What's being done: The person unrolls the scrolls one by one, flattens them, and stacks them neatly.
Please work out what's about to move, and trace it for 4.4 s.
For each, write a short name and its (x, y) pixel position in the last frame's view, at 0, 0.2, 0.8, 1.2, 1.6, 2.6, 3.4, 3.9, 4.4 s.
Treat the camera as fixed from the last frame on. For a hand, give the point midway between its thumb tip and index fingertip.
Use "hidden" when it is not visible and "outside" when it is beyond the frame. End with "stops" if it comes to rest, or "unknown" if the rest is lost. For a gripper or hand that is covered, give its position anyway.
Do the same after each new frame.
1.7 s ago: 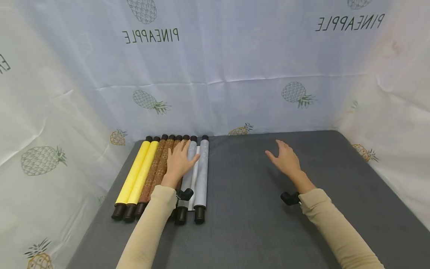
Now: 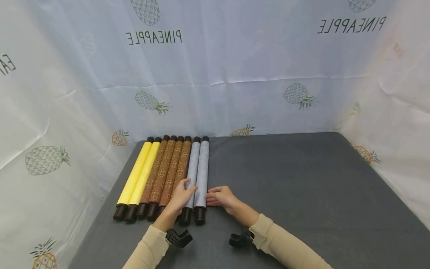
gray scroll with black end caps: (198, 176) (198, 176) (200, 175) (210, 175) (222, 174) (250, 172) stops
left hand: (191, 184) (191, 185) (192, 191) (202, 191) (216, 190) (247, 187) (253, 189) (253, 187) (249, 187)
right hand: (206, 197) (205, 198) (206, 199) (215, 201) (228, 200) (260, 195) (268, 197) (266, 192) (268, 190)

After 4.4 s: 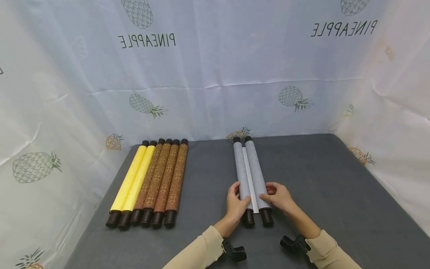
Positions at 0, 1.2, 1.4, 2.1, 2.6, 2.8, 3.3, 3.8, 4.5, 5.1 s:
left hand: (245, 191) (244, 190) (244, 191) (239, 192) (237, 192) (236, 192) (232, 191) (235, 192) (232, 192) (229, 191)
right hand: (265, 193) (264, 189) (264, 190) (268, 190) (271, 187) (272, 186) (274, 186) (274, 186) (275, 188) (278, 186)

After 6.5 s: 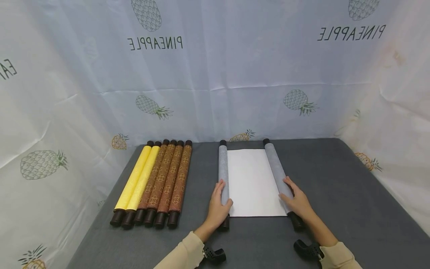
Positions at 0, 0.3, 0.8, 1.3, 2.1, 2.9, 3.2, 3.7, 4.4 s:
left hand: (227, 193) (228, 194) (224, 193) (222, 192) (218, 190) (217, 191) (217, 192) (214, 192) (212, 191)
right hand: (284, 189) (285, 191) (287, 190) (291, 190) (297, 188) (297, 189) (298, 190) (300, 191) (303, 190)

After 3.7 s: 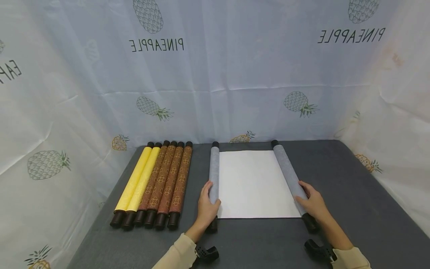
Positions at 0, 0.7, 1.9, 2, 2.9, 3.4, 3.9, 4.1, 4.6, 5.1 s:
left hand: (215, 194) (212, 192) (208, 191) stops
right hand: (301, 192) (304, 192) (310, 189) (309, 189) (306, 193) (308, 193) (312, 192) (312, 192) (316, 190) (316, 189)

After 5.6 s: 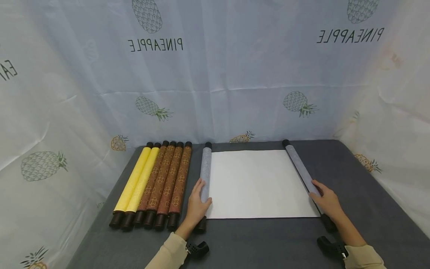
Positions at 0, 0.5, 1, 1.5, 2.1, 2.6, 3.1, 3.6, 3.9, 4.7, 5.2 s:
right hand: (315, 190) (315, 192) (317, 192) (320, 192) (323, 191) (326, 191) (327, 190) (331, 190) stops

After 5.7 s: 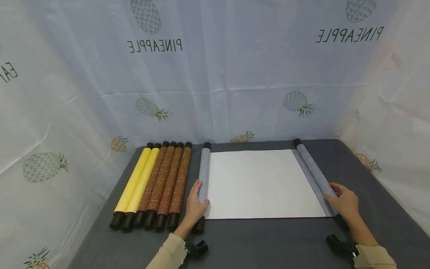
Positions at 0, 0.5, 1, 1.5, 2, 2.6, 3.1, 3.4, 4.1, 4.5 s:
gray scroll with black end caps: (263, 181) (268, 182) (270, 181) (271, 181) (272, 181) (272, 181) stops
right hand: (333, 192) (339, 193) (344, 193) (347, 192) stops

